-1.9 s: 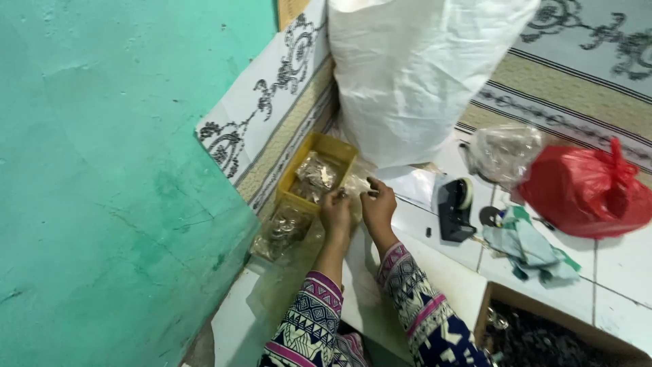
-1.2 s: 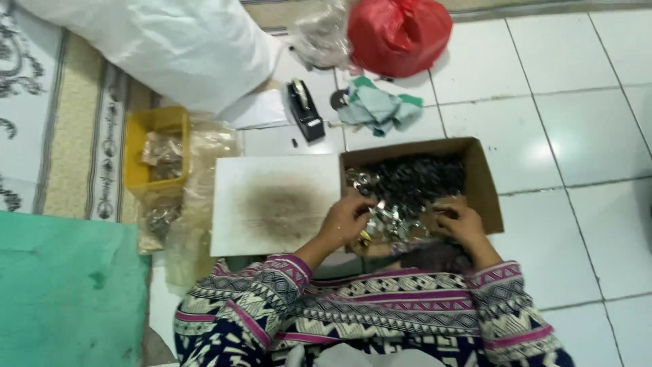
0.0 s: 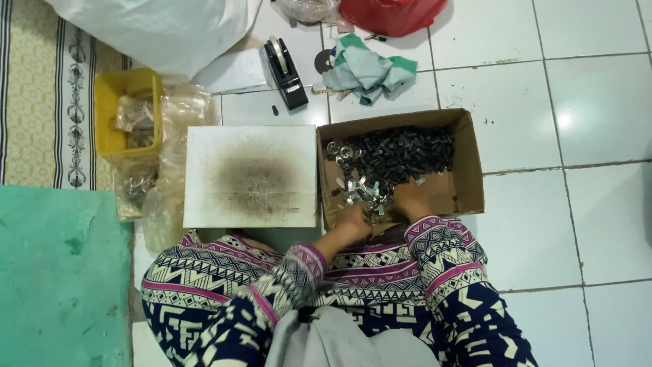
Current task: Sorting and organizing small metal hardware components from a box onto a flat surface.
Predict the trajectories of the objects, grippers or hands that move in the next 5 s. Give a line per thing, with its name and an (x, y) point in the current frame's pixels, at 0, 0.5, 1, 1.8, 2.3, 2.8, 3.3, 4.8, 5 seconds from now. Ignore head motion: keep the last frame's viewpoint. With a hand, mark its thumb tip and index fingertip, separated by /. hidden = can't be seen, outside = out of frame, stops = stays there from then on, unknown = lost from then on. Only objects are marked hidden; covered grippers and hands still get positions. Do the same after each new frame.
bunch of small silver metal plates: hidden hidden hidden hidden (362, 193) (363, 188) (366, 193) (375, 187) (375, 188)
left hand: (369, 234)/(368, 220) (365, 203)/(356, 183) (363, 197)/(355, 184) (360, 194)/(358, 188) (362, 201)/(359, 193) (361, 198)/(360, 194) (361, 193)/(359, 190) (373, 200)/(369, 192) (375, 202)/(371, 193)
right hand: (398, 203)/(401, 207) (387, 186)/(391, 188) (372, 186)/(365, 180) (383, 183)/(378, 173) (378, 190)/(370, 186) (377, 194)/(375, 192) (375, 193)/(371, 188) (378, 195)/(380, 184) (378, 195)/(381, 184)

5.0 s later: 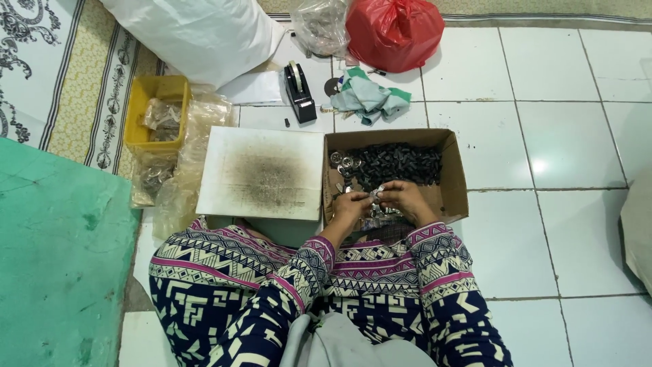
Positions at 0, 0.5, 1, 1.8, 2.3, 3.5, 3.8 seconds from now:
bunch of small silver metal plates: (374, 195) (306, 183) (261, 174) (267, 176) stops
left hand: (375, 202)/(371, 195) (298, 188)/(294, 179) (249, 171)/(251, 165) (351, 197)/(358, 188) (357, 211)/(349, 206) (349, 200)/(345, 188) (360, 198)/(356, 189)
right hand: (378, 196)/(380, 188) (304, 184)/(310, 175) (258, 180)/(264, 167) (387, 208)/(385, 202) (372, 210)/(366, 199) (358, 195)/(356, 188) (403, 189)/(407, 186)

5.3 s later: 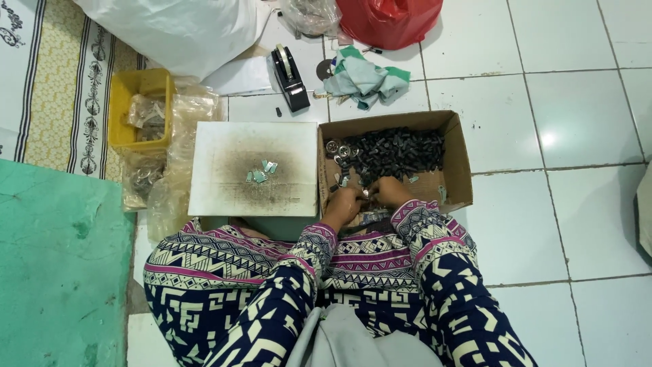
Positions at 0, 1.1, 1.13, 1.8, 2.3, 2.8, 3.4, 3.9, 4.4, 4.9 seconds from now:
bunch of small silver metal plates: (366, 194) (370, 194) (370, 194) (373, 192) (373, 188) (328, 176) (252, 166) hidden hidden hidden
left hand: (362, 199)/(364, 197) (369, 193)/(366, 187) (369, 193)/(366, 187) (366, 190)/(365, 183) (369, 187)/(365, 180) (325, 179)/(320, 169) (236, 158)/(240, 157) (317, 176)/(319, 163) (363, 201)/(364, 189) (365, 202)/(364, 191)
right hand: (372, 198)/(371, 194) (373, 188)/(373, 182) (374, 188)/(373, 182) (373, 184)/(374, 180) (373, 181)/(376, 177) (326, 172)/(333, 165) (257, 171)/(251, 156) (367, 168)/(364, 156) (383, 193)/(374, 184) (377, 191)/(375, 190)

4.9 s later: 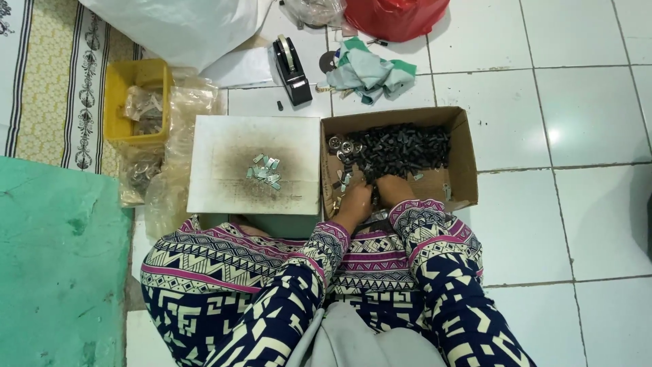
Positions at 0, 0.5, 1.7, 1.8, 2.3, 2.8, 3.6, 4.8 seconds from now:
bunch of small silver metal plates: hidden hidden (374, 189) (373, 189) (373, 187) (375, 183) (307, 171) hidden
left hand: (370, 204)/(369, 193) (372, 204)/(371, 198) (372, 183)/(369, 177) (370, 184)/(368, 177) (375, 186)/(366, 174) (369, 180)/(364, 170) (301, 170)/(299, 158) (357, 185)/(361, 174)
right hand: (383, 193)/(381, 192) (380, 198)/(381, 197) (378, 189)/(380, 181) (379, 189)/(380, 179) (376, 192)/(377, 178) (382, 183)/(380, 172) (311, 172)/(313, 161) (387, 182)/(382, 173)

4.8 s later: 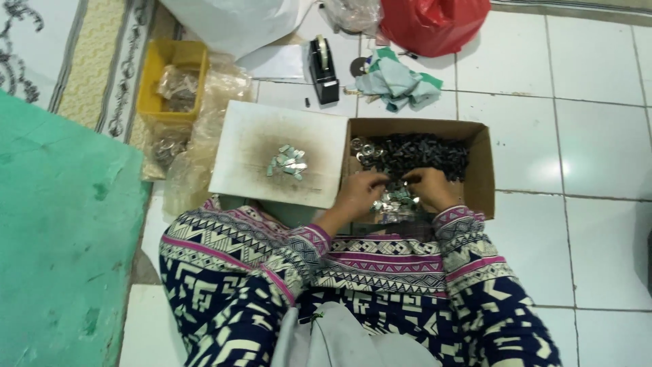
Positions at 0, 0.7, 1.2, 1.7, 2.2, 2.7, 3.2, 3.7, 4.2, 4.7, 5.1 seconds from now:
left hand: (382, 187)/(388, 177) (382, 207)/(376, 186) (379, 202)/(379, 196) (380, 203)/(379, 196) (377, 201)/(376, 201) (383, 191)/(380, 184) (387, 184)/(383, 179) (380, 182)/(381, 175) (388, 195)/(389, 182) (394, 204)/(395, 185) (390, 200)/(393, 191)
right hand: (409, 188)/(404, 179) (399, 202)/(387, 190) (399, 197)/(392, 186) (396, 198)/(395, 196) (394, 205)/(394, 201) (397, 201)/(399, 198) (395, 189)/(396, 190) (395, 198)/(397, 188) (425, 185)/(426, 182) (419, 195)/(413, 194) (420, 195)/(421, 196)

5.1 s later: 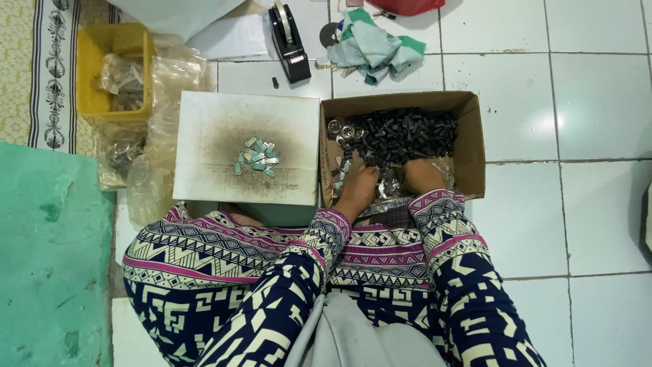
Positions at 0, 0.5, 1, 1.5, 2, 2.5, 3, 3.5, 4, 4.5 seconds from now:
left hand: (374, 188)/(376, 177) (374, 192)/(377, 178) (375, 190)/(383, 174) (374, 189)/(380, 175) (373, 189)/(377, 177) (373, 189)/(377, 179) (365, 176)/(371, 152) (376, 182)/(380, 171) (375, 187)/(375, 170) (379, 191)/(379, 166)
right hand: (405, 179)/(407, 180) (403, 179)/(404, 182) (437, 165)/(436, 159) (407, 175)/(409, 177) (403, 182)/(399, 174) (437, 166)/(432, 156) (394, 176)/(402, 180) (409, 167)/(412, 162) (399, 178)/(398, 168) (401, 186)/(390, 168)

